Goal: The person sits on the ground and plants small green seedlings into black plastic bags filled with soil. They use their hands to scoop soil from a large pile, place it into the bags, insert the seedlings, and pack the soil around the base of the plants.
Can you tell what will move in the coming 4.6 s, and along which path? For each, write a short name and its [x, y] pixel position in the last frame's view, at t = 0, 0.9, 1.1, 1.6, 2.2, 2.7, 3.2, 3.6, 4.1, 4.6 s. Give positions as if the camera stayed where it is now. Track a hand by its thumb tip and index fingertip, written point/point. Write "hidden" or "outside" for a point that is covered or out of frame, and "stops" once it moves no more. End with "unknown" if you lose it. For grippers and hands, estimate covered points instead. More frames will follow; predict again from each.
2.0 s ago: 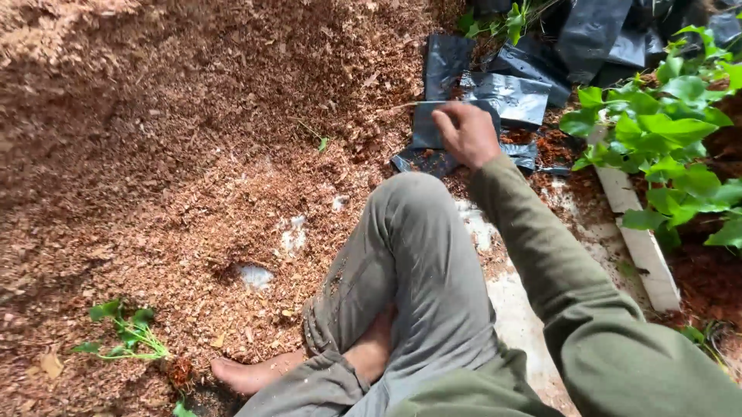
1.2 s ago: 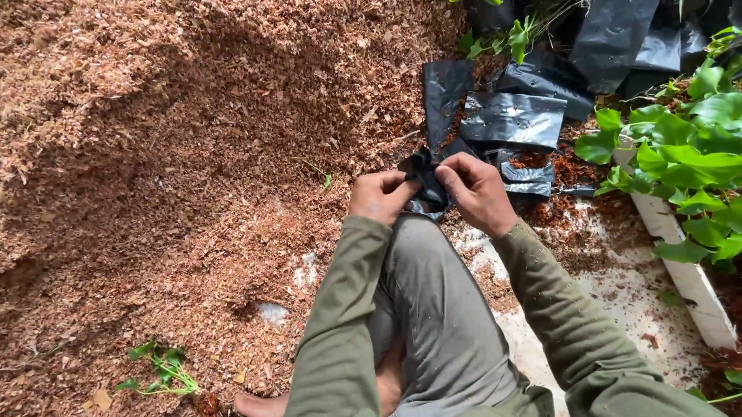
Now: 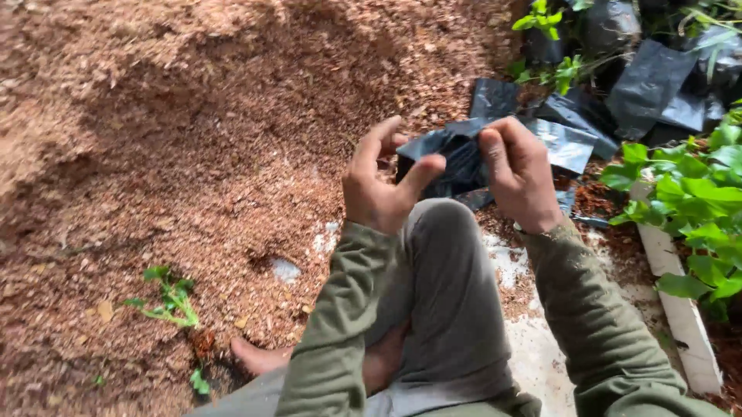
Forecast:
black plastic planting bag: [448, 160] [257, 271] [261, 301] [282, 265] [286, 293] [292, 287] [309, 299] [314, 272] [288, 270] [296, 278]
left hand: [429, 160]/[390, 121] [257, 271]/[269, 285] [265, 291]/[269, 290] [294, 301]/[271, 284] [236, 313]/[238, 301] [227, 316]/[253, 311] [264, 312]/[277, 319] [285, 286]/[292, 293] [305, 280]/[241, 262] [284, 283]/[260, 267]
right hand: [486, 136]/[475, 150] [275, 318]/[259, 318] [282, 307]/[260, 313] [265, 302]/[248, 275] [270, 332]/[247, 277] [290, 289]/[274, 265] [299, 295]/[278, 248] [311, 251]/[287, 206] [293, 265]/[288, 253] [298, 277]/[266, 248]

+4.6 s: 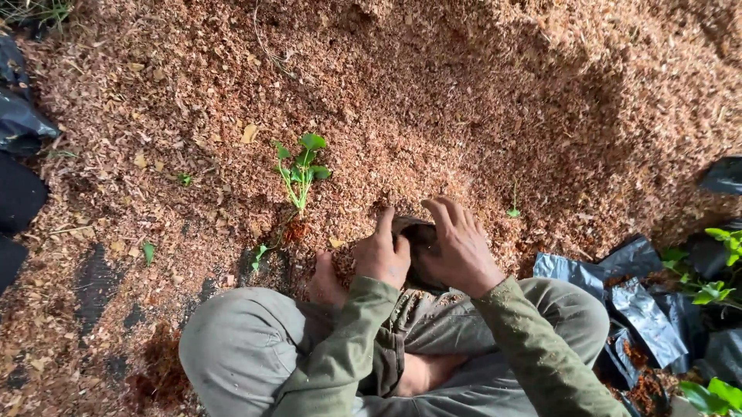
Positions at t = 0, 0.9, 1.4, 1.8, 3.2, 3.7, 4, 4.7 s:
black plastic planting bag: [417, 248] [429, 246] [436, 249] [416, 235] [412, 225] [412, 218] [410, 220] [400, 241]
left hand: [401, 240]/[392, 209] [397, 234]/[397, 213] [407, 234]/[403, 215] [397, 222]/[390, 211] [391, 230]/[382, 201] [390, 227]/[378, 195] [386, 226]/[372, 191] [388, 234]/[379, 195]
right hand: [425, 250]/[427, 205] [478, 30]/outside [435, 148]/[441, 99] [500, 147]/[498, 147] [458, 186]/[460, 164] [394, 150]/[429, 127] [409, 162]/[416, 143] [409, 253]/[404, 218]

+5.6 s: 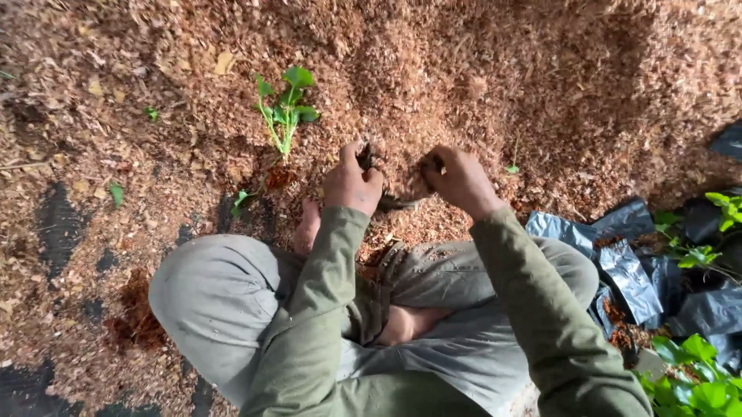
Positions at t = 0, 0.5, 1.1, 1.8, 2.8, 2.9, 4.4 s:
black plastic planting bag: [397, 180] [404, 180] [405, 184] [411, 185] [394, 206] [390, 205] [395, 191]
left hand: [370, 169]/[359, 142] [368, 168]/[361, 136] [386, 197]/[387, 194] [389, 164]/[389, 162] [385, 164]/[386, 178] [383, 164]/[384, 180] [374, 182]/[367, 170]
right hand: [429, 161]/[439, 144] [441, 169]/[442, 163] [434, 203]/[428, 197] [384, 133]/[392, 104] [406, 196]/[393, 182] [396, 199]/[384, 188] [413, 232]/[388, 211]

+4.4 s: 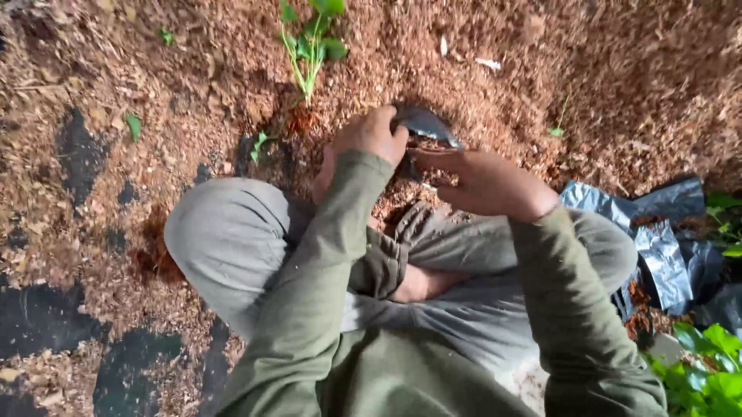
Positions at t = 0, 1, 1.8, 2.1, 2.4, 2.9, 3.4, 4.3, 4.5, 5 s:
black plastic planting bag: [423, 141] [431, 139] [429, 134] [427, 115] [426, 126] [436, 107] [424, 122] [430, 113] [421, 119] [412, 137]
left hand: [401, 131]/[394, 117] [413, 120]/[410, 94] [424, 104]/[419, 105] [406, 102]/[404, 107] [426, 97]/[421, 76] [427, 79]/[426, 76] [424, 90]/[401, 65] [439, 154]/[432, 108] [426, 154]/[419, 142] [399, 113]/[371, 99]
right hand: [439, 187]/[414, 162] [465, 133]/[453, 114] [427, 151]/[420, 150] [413, 146]/[409, 145] [434, 166]/[425, 159] [412, 130]/[411, 116] [443, 155]/[428, 154] [452, 130]/[452, 88] [453, 118]/[460, 98] [415, 114]/[433, 82]

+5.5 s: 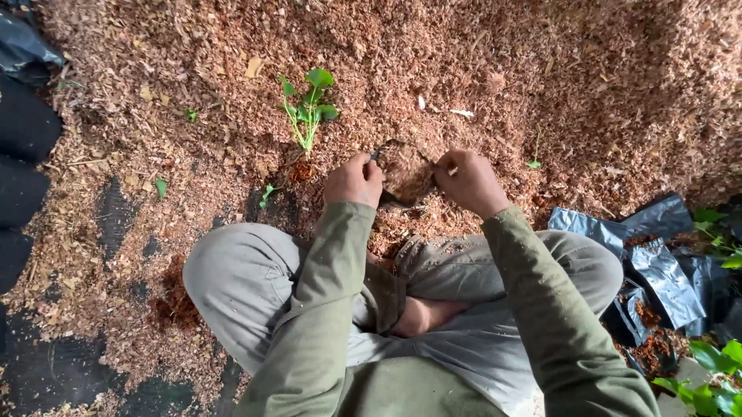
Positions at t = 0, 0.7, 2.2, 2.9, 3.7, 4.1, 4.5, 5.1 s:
black plastic planting bag: [405, 174] [396, 165] [408, 194] [405, 186] [406, 182] [404, 191] stops
green seedling with root ball: [308, 115] [308, 115] [308, 115] [308, 115] [308, 115] [313, 112] [312, 93] [375, 82]
small leaf on a thin stem: [267, 195] [267, 195] [267, 195] [267, 195] [267, 195] [297, 186] [334, 176] [308, 107]
left hand: [377, 169]/[373, 165] [387, 169]/[355, 156] [400, 154]/[401, 170] [397, 158]/[410, 134] [390, 169]/[371, 151] [312, 142]/[305, 148] [336, 138]/[319, 136] [351, 132]/[351, 127]
right hand: [439, 177]/[439, 171] [414, 207]/[396, 196] [431, 223]/[415, 199] [432, 212]/[412, 189] [453, 180]/[444, 157] [435, 216]/[452, 176] [451, 178]/[453, 157] [377, 128]/[372, 126]

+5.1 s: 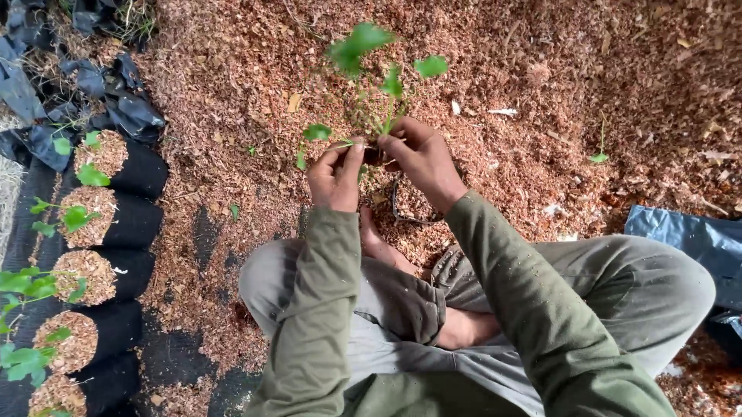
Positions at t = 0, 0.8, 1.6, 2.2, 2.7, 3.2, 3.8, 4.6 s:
black plastic planting bag: [415, 197] [415, 197] [415, 197] [415, 197] [415, 197] [415, 197] [415, 197] [434, 192]
green seedling with root ball: [383, 98] [364, 117] [391, 111] [412, 94] [452, 86] [416, 117] [416, 170] [411, 168]
small leaf on a thin stem: [317, 134] hidden hidden [389, 188] [335, 181] [287, 175] stops
left hand: [361, 148]/[363, 143] [380, 150]/[370, 148] [380, 150]/[364, 134] [384, 153]/[386, 146] [325, 153]/[325, 146] [406, 162]/[404, 155] [402, 195]/[398, 186] [432, 169]/[410, 163]
right hand: [383, 140]/[380, 139] [385, 149]/[380, 145] [394, 159]/[385, 152] [401, 139]/[399, 137] [434, 122]/[425, 116] [417, 159]/[415, 159] [435, 180]/[433, 174] [439, 189]/[433, 180]

